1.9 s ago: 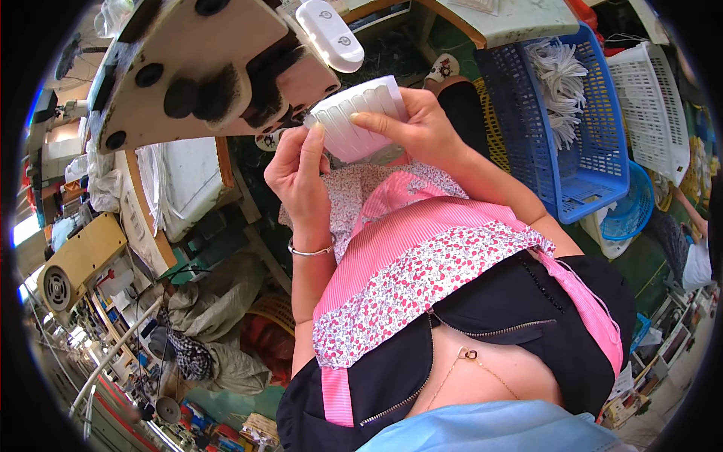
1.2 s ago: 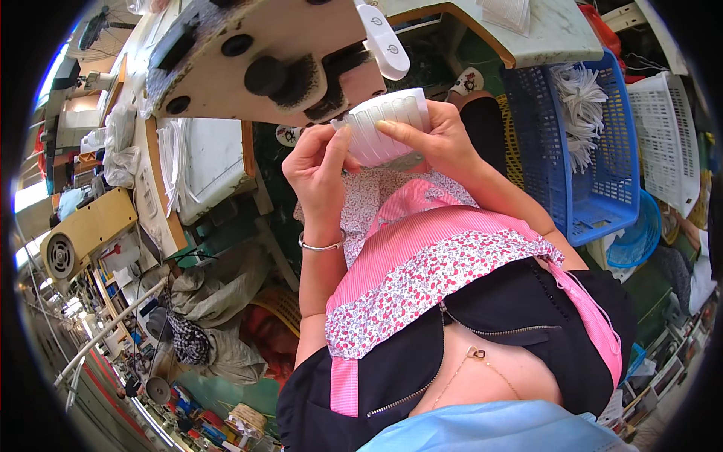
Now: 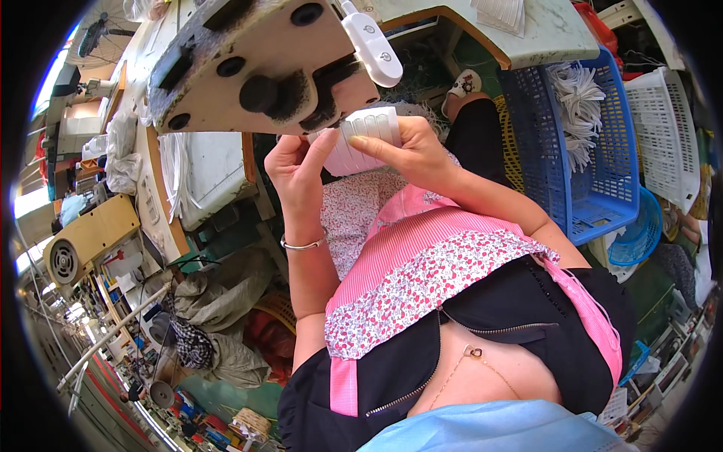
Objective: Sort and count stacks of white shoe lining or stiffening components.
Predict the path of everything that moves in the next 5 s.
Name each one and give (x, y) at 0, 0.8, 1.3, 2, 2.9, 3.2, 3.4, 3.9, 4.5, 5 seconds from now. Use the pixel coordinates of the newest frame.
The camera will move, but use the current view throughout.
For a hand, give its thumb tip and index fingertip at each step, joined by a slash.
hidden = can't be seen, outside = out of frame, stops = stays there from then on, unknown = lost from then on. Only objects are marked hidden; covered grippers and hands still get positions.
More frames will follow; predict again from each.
white sheet of joined lining strips: (359, 139) (371, 139) (344, 137) (354, 148) (347, 153) (346, 154) (349, 156) (348, 159) (382, 151) (389, 138)
left hand: (327, 132)/(324, 124) (351, 124)/(343, 130) (330, 122)/(326, 129) (328, 135)/(327, 133) (331, 134)/(328, 131) (327, 136)/(326, 135) (324, 138)/(325, 137) (317, 140)/(319, 141) (341, 132)/(341, 132) (344, 127)/(348, 131)
right hand: (360, 145)/(352, 138) (383, 121)/(375, 122) (358, 125)/(357, 132) (356, 134)/(357, 134) (354, 133)/(359, 140) (353, 132)/(355, 137) (352, 135)/(351, 137) (348, 137)/(349, 136) (357, 135)/(374, 118) (392, 133)/(405, 108)

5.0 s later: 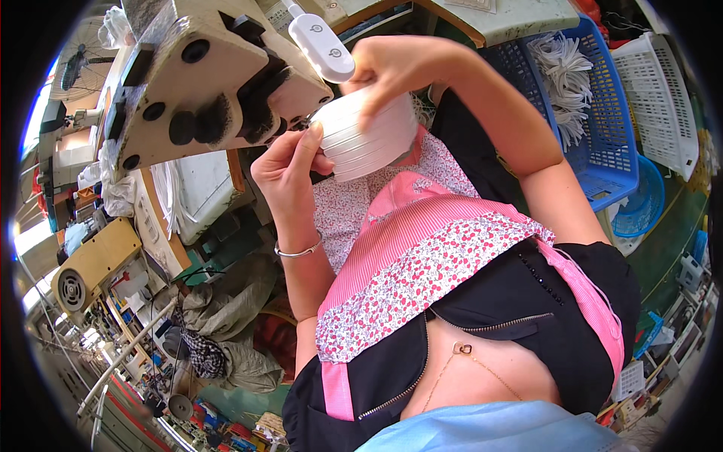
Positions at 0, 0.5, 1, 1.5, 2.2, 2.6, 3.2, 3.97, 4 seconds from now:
white sheet of joined lining strips: (364, 133) (377, 102) (347, 123) (352, 120) (312, 159) (316, 165) (348, 126) (353, 150) (353, 150)
left hand: (316, 129)/(321, 132) (293, 144)/(302, 143) (261, 181)/(268, 177) (288, 152)/(281, 158) (251, 183)/(251, 194) (277, 196)/(272, 195) (305, 140)/(296, 143) (317, 137)/(320, 139) (318, 137)/(321, 140)
right hand: (365, 128)/(377, 101) (426, 48)/(413, 21) (388, 69)/(375, 46) (376, 83)/(374, 62) (333, 123)/(343, 114) (327, 127)/(339, 120) (394, 76)/(402, 71) (332, 132)/(341, 121) (331, 132)/(340, 122)

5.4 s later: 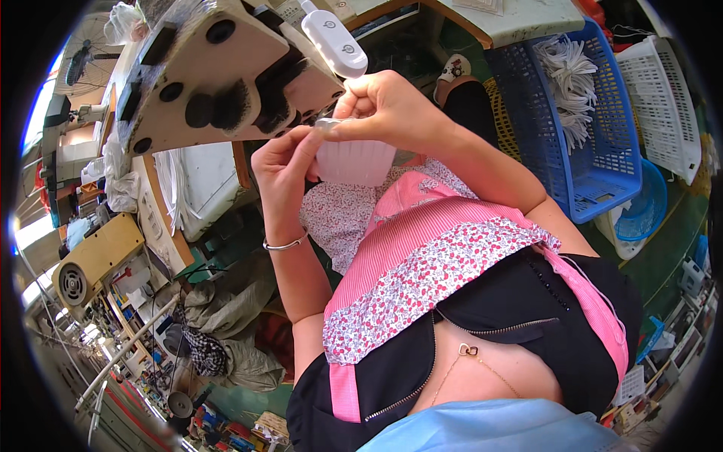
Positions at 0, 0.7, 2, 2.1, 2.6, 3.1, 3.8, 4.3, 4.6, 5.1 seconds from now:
white sheet of joined lining strips: (354, 154) (365, 127) (351, 135) (343, 141) (354, 135) (336, 146) (347, 147) (328, 149) (343, 151) (335, 142)
left hand: (314, 133)/(319, 132) (320, 132)/(327, 130) (313, 131)/(317, 133) (306, 131)/(310, 136) (312, 133)/(316, 137) (298, 132)/(302, 134) (308, 136)/(308, 133) (301, 131)/(301, 129) (314, 136)/(313, 131) (314, 122)/(312, 121)
right hand: (334, 132)/(343, 125) (359, 124)/(359, 109) (344, 133)/(343, 125) (342, 139)/(340, 132) (340, 132)/(339, 123) (337, 134)/(334, 134) (337, 133)/(343, 128) (334, 131)/(337, 136) (336, 128)/(341, 128) (342, 118)/(346, 123)

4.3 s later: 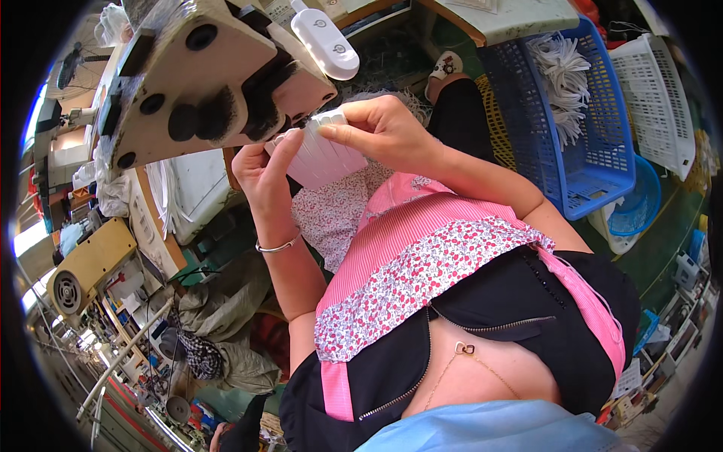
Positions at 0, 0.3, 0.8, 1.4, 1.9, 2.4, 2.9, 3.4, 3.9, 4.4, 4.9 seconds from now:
white sheet of joined lining strips: (321, 150) (336, 152) (328, 142) (335, 144) (321, 156) (343, 158) (321, 163) (337, 163) (365, 142) (382, 156) (403, 110)
left hand: (294, 132)/(293, 130) (307, 136)/(305, 132) (306, 123)/(305, 122) (316, 114)/(310, 111) (297, 132)/(298, 134) (307, 136)/(307, 132) (294, 137)/(293, 133) (303, 138)/(303, 140) (323, 121)/(325, 119) (329, 138)/(329, 137) (331, 135)/(336, 133)
right hand: (327, 132)/(330, 136) (329, 129)/(334, 129) (335, 119)/(339, 123) (339, 105)/(341, 121) (323, 133)/(324, 138) (325, 130)/(333, 132) (319, 139)/(325, 145) (324, 129)/(337, 128) (338, 103)/(359, 104) (410, 145)/(412, 135) (455, 69)/(448, 55)

